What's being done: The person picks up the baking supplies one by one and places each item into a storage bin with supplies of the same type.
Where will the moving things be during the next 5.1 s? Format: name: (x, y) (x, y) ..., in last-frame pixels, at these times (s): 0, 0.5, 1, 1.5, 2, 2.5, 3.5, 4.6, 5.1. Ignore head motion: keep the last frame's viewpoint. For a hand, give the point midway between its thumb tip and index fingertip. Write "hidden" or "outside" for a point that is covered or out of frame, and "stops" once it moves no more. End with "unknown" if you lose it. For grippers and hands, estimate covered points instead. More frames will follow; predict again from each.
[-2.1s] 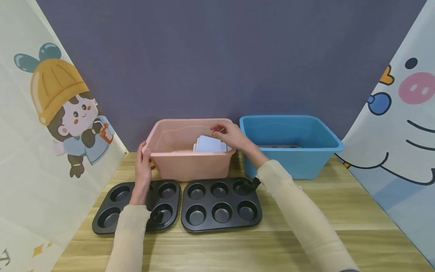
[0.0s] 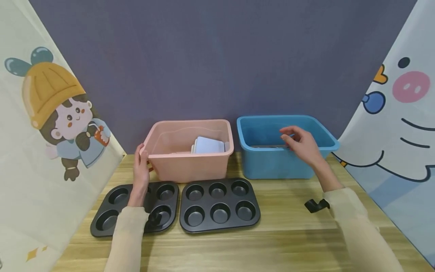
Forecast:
left hand: (143, 147) (143, 147) (143, 147) (140, 147) (139, 148) (143, 147) (147, 167) (178, 188) (186, 189)
right hand: (284, 134) (305, 137) (323, 140) (333, 142) (340, 141) (334, 144) stops

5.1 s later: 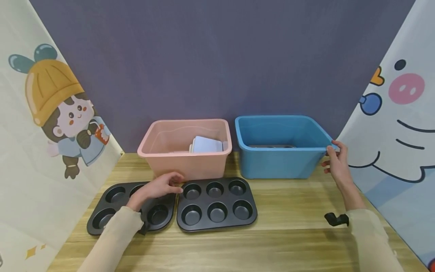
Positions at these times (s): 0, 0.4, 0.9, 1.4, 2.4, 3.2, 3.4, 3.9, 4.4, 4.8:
black six-cup muffin tin: (216, 203) (216, 203) (218, 202) (220, 203) (221, 204) (221, 199) (222, 198) (227, 197) (230, 195) (234, 195)
left hand: (184, 187) (188, 193) (192, 193) (194, 194) (192, 192) (191, 189) (194, 187) (198, 181) (200, 177) (206, 174)

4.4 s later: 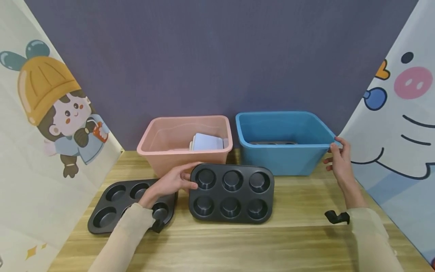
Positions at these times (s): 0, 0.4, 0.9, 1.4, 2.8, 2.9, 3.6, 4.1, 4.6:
black six-cup muffin tin: (232, 193) (236, 193) (245, 177) (249, 163) (278, 120) (280, 117) (292, 110) (291, 119) (291, 132)
left hand: (201, 175) (207, 172) (211, 160) (212, 147) (237, 107) (239, 104) (254, 96) (261, 103) (269, 116)

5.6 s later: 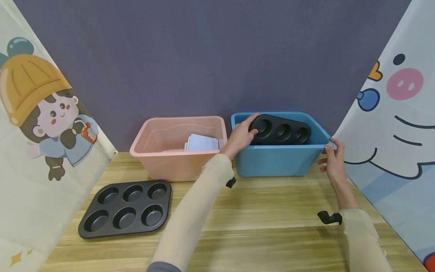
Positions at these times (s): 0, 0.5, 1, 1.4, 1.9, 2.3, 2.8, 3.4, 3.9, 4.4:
black six-cup muffin tin: (279, 135) (268, 144) stops
left hand: (261, 120) (259, 128) (258, 130) (251, 131) (237, 141) (224, 154) (208, 166) (177, 174) (149, 180) (126, 181)

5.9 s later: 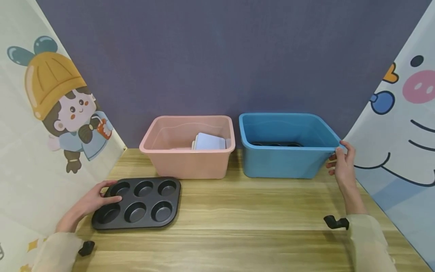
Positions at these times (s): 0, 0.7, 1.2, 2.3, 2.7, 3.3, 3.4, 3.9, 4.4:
black six-cup muffin tin: (138, 202) (153, 202) (159, 205) (179, 206) (181, 204) (189, 199) (190, 198) (197, 192) (201, 189)
left hand: (119, 191) (132, 192) (136, 195) (153, 185) (155, 180) (161, 176) (162, 175) (167, 172) (172, 169)

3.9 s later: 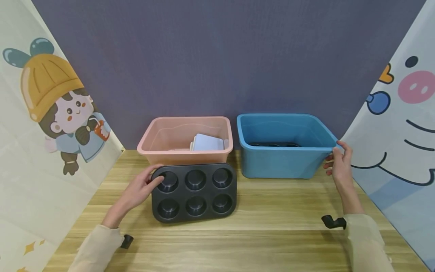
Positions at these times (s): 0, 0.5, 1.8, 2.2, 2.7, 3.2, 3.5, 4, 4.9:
black six-cup muffin tin: (195, 193) (199, 189) (215, 168) (220, 162) (222, 158) (225, 148) (226, 144) (236, 135) (257, 118)
left hand: (165, 173) (169, 170) (181, 148) (186, 141) (187, 135) (190, 125) (190, 121) (199, 110) (222, 94)

